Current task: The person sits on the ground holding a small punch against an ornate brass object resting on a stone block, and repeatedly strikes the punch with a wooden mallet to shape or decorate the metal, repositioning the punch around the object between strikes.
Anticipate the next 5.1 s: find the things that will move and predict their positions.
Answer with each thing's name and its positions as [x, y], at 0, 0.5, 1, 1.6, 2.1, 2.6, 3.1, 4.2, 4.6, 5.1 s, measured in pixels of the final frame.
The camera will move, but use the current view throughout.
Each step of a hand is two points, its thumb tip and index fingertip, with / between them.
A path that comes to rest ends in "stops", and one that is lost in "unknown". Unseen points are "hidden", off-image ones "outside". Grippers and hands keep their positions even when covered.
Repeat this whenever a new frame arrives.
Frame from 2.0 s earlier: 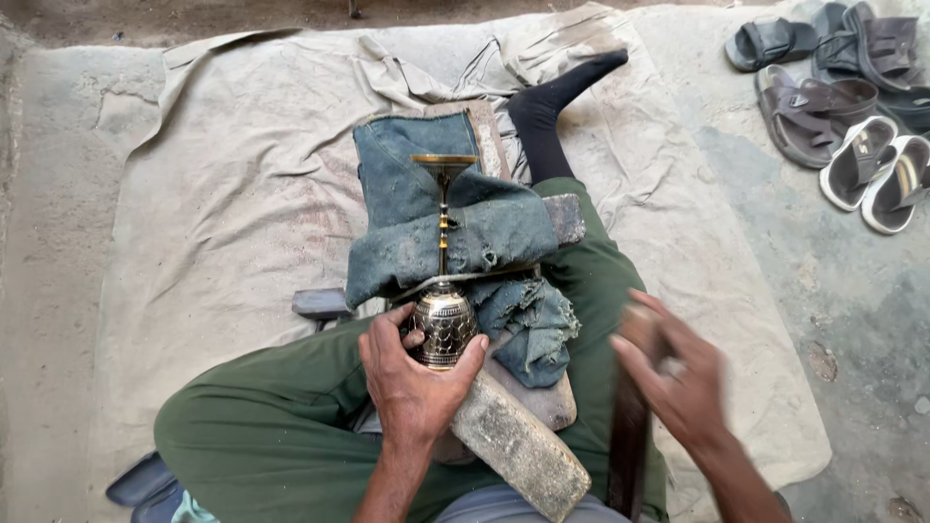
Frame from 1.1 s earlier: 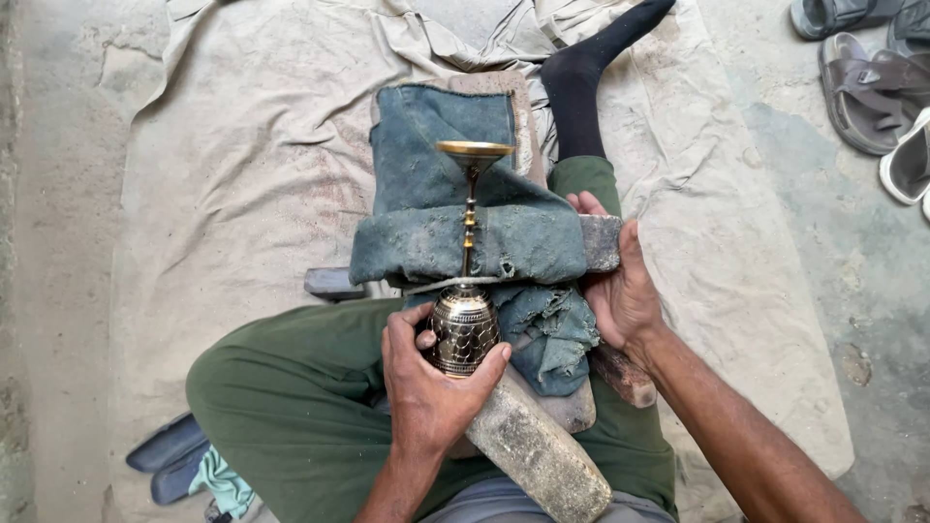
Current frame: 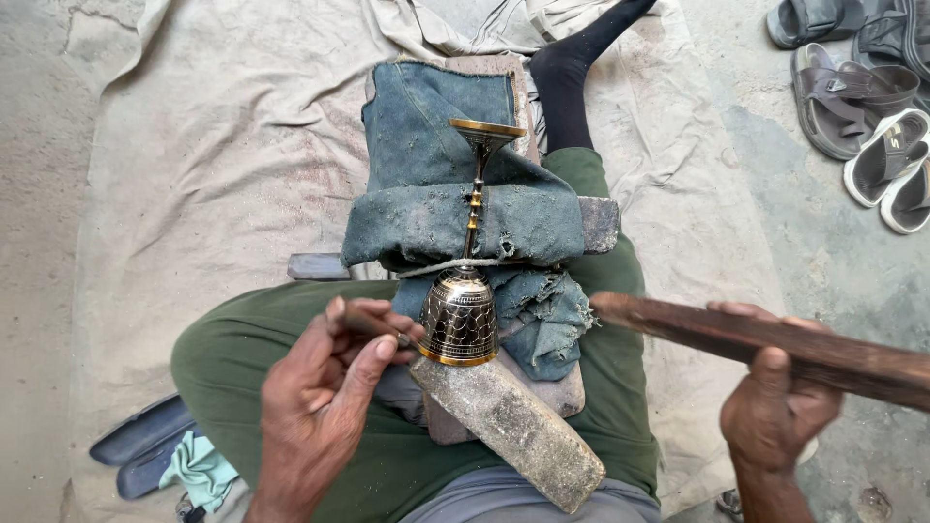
dark wooden mallet stick: [770, 346] [715, 385] [673, 280] [730, 243] [730, 257] [647, 290] [630, 302] [705, 254] [693, 264] [725, 244]
small metal punch: [373, 325] [431, 302] [447, 285] [483, 310] [517, 305] [526, 309] [520, 313] stops
left hand: [384, 343]/[387, 305] [445, 331]/[434, 285] [456, 318]/[450, 271] [485, 344]/[488, 287] [512, 334]/[517, 290] [514, 337]/[529, 293] [511, 335]/[520, 290] [507, 339]/[523, 292] stops
right hand: [768, 348]/[765, 338] [640, 396]/[663, 386] [662, 336]/[667, 295] [643, 363]/[656, 325] [672, 359]/[684, 327] [680, 334]/[679, 288] [682, 321]/[683, 287] [685, 318]/[684, 279] [679, 312]/[684, 277] [683, 307]/[689, 278]

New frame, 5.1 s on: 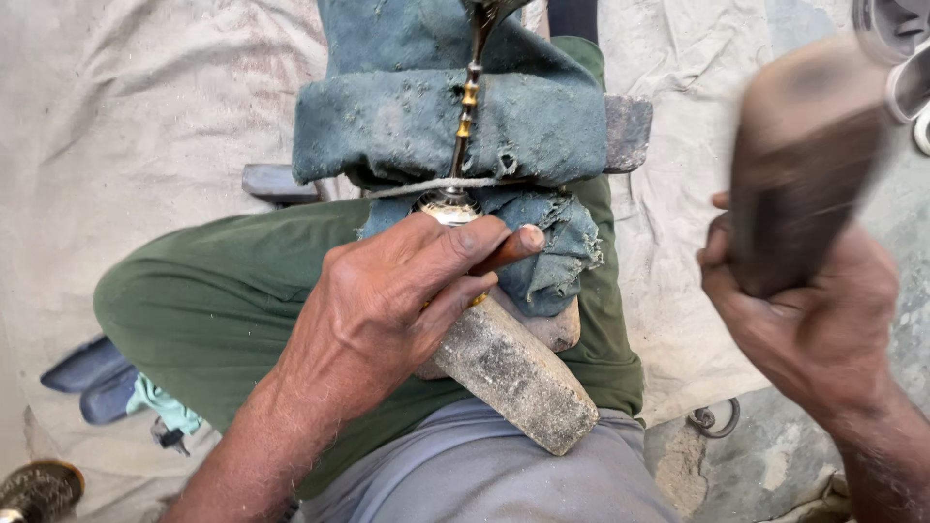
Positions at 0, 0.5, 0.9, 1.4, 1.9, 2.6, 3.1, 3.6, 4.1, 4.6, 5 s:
dark wooden mallet stick: [802, 171] [850, 174] [800, 177] [850, 160] [477, 251] [710, 136] [642, 223] [633, 252] [664, 205] [633, 209] [619, 229]
small metal punch: [509, 250] [473, 238] [490, 238] [496, 249] [409, 267] [457, 242] [508, 249] [500, 251] [509, 243] [510, 245] [503, 255]
left hand: [489, 289]/[511, 231] [487, 275]/[487, 207] [480, 278]/[484, 213] [482, 282]/[493, 221] [389, 274]/[393, 229] [474, 284]/[463, 214] [502, 275]/[512, 216] [496, 280]/[498, 214] [500, 281]/[512, 222] [500, 280]/[503, 220] [498, 280]/[498, 228]
right hand: [710, 249]/[724, 214] [712, 258]/[733, 212] [710, 245]/[731, 194] [710, 240]/[716, 196] [516, 313]/[505, 261] [614, 269]/[637, 232] [682, 326]/[705, 213] [688, 323]/[692, 219] [681, 305]/[701, 184] [679, 296]/[698, 180] [673, 294]/[684, 182]

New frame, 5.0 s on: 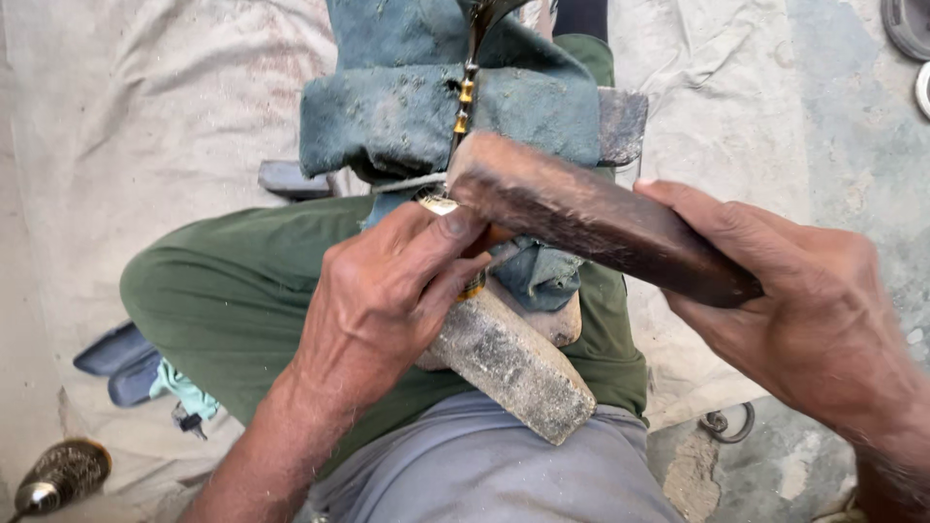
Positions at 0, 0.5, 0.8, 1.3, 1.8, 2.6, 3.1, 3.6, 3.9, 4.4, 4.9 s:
dark wooden mallet stick: [603, 218] [646, 223] [636, 225] [634, 241] [832, 170] [688, 160] [649, 179] [627, 200] [680, 192] [835, 145] [735, 200]
small metal punch: [488, 240] [488, 231] [477, 235] [474, 244] [449, 245] [443, 234] [443, 230] [440, 227] [442, 248] [481, 234] [416, 178]
left hand: [485, 264]/[482, 214] [479, 264]/[489, 210] [476, 263]/[466, 205] [474, 266]/[472, 219] [455, 281]/[454, 221] [444, 270]/[446, 220] [438, 267]/[439, 213] [439, 263]/[429, 206] [443, 278]/[437, 227] [471, 268]/[466, 209] [437, 226]/[415, 143]
right hand: [655, 280]/[664, 172] [691, 301]/[712, 204] [704, 302]/[715, 209] [676, 297]/[698, 198] [719, 292]/[764, 200] [715, 246]/[716, 185] [709, 244]/[705, 179] [709, 250]/[709, 169] [718, 258]/[723, 189] [717, 253]/[744, 196] [576, 271]/[598, 241]

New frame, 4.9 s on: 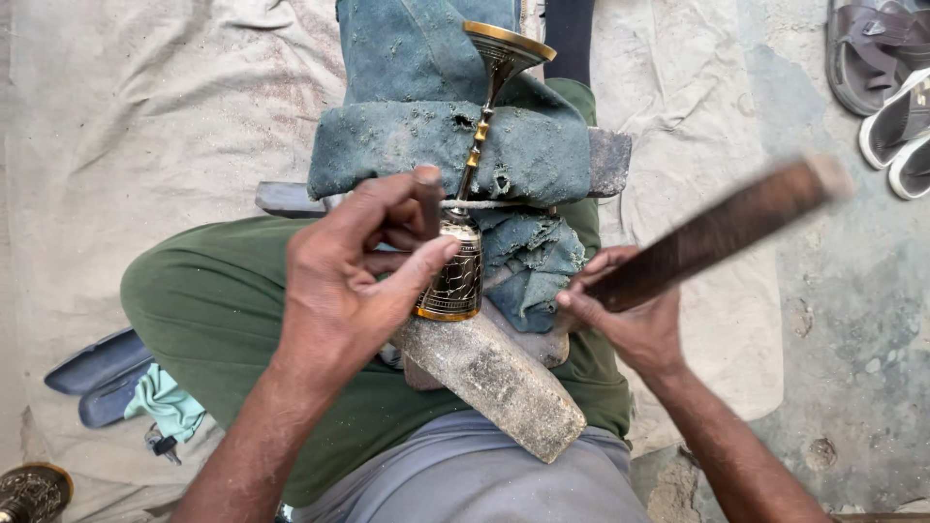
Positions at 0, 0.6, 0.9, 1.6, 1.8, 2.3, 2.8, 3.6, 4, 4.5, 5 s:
dark wooden mallet stick: [709, 235] [618, 168] [624, 99] [738, 69] [704, 79] [734, 72] [594, 148] [532, 141] [711, 118] [669, 200] [594, 122]
small metal punch: [429, 206] [457, 200] [453, 194] [464, 195] [463, 196] [467, 197] [471, 200] [474, 198] [471, 204] [453, 213] [426, 184]
left hand: [445, 250]/[429, 175] [474, 231]/[457, 162] [470, 230]/[446, 161] [480, 229]/[459, 163] [475, 233]/[457, 173] [478, 231]/[463, 167] [471, 237]/[462, 162] [468, 240]/[467, 169] [463, 241]/[468, 172] [456, 246]/[464, 190] [440, 225]/[417, 147]
right hand: [567, 297]/[587, 269] [714, 208]/[705, 159] [719, 160]/[712, 104] [709, 163]/[716, 128] [714, 176]/[720, 136] [714, 173]/[736, 136] [679, 198]/[659, 139] [635, 205]/[625, 151] [702, 217]/[726, 175] [700, 242]/[712, 191] [699, 163]/[686, 94]

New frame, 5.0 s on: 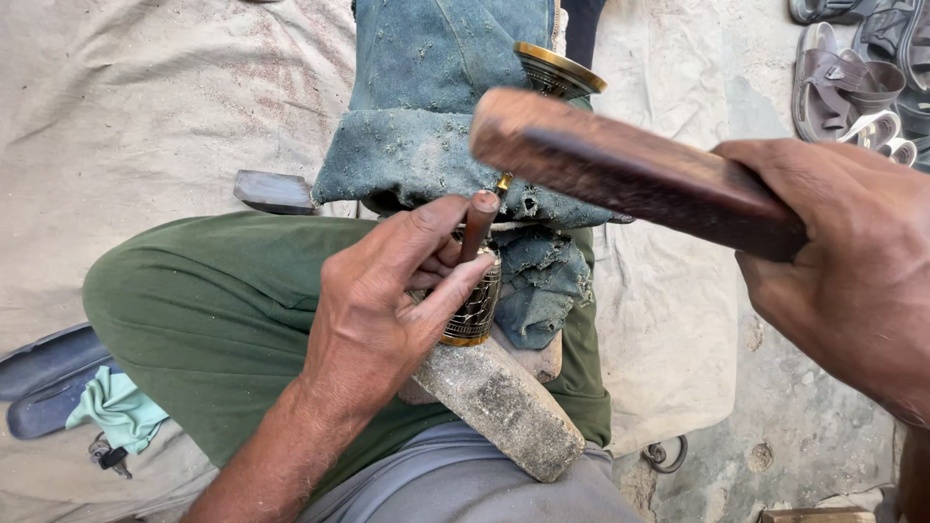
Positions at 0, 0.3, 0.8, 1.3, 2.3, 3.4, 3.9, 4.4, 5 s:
engraved brass goblet: [490, 232] [490, 232] [490, 232] [490, 232] [490, 232] [487, 236] [513, 199] stops
dark wooden mallet stick: [636, 174] [633, 187] [646, 159] [684, 172] [658, 196] [549, 250] [772, 206] [701, 181] [678, 197]
small metal punch: [475, 228] [471, 231] [478, 225] [482, 233] [491, 237] [440, 275] [505, 219] [541, 231] [552, 240]
left hand: [483, 268]/[473, 192] [480, 263]/[459, 189] [484, 273]/[476, 197] [481, 281]/[493, 204] [481, 285]/[507, 204] [435, 303]/[447, 254] [511, 271]/[508, 200] [538, 276]/[541, 204] [546, 277]/[555, 213]
right hand: [736, 227]/[734, 163] [726, 209]/[713, 161] [735, 233]/[738, 170] [736, 265]/[745, 205] [723, 264]/[730, 216] [539, 349]/[532, 289] [648, 317]/[663, 298] [710, 259]/[722, 223] [708, 273]/[713, 246]

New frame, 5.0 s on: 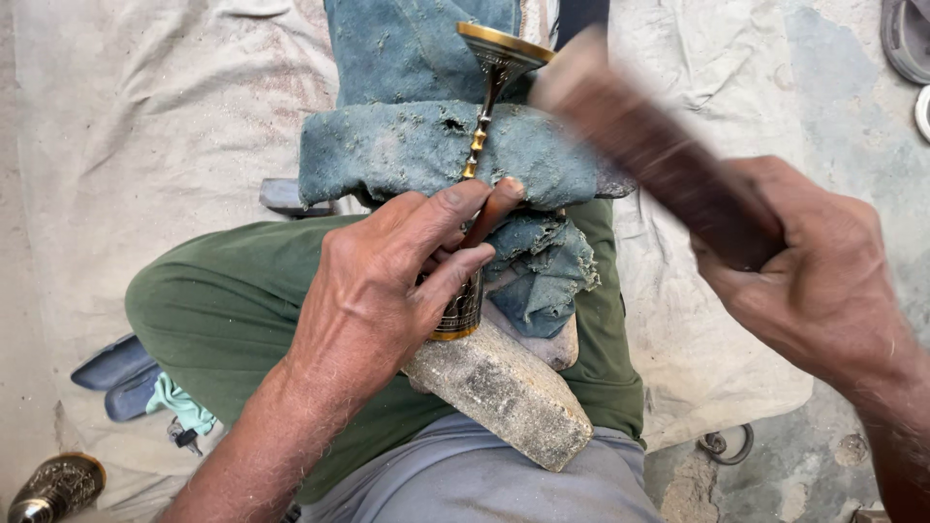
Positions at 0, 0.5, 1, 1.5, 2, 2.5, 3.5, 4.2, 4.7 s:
dark wooden mallet stick: [661, 153] [655, 183] [692, 125] [629, 185] [710, 118] [627, 178] [636, 147] [783, 75] [649, 149]
small metal punch: [491, 214] [488, 213] [485, 214] [475, 220] [473, 211] [468, 222] [464, 220] [457, 218] [451, 218]
left hand: [490, 254]/[488, 184] [486, 257]/[491, 185] [481, 257]/[474, 186] [481, 261]/[477, 186] [475, 260]/[480, 181] [471, 262]/[467, 187] [466, 267]/[463, 191] [455, 267]/[451, 184] [454, 269]/[449, 182]
right hand: [703, 237]/[707, 204] [704, 229]/[710, 197] [705, 224]/[714, 191] [705, 224]/[702, 183] [687, 220]/[692, 171] [698, 210]/[697, 174] [697, 223]/[693, 171] [714, 224]/[705, 175] [699, 216]/[700, 172]

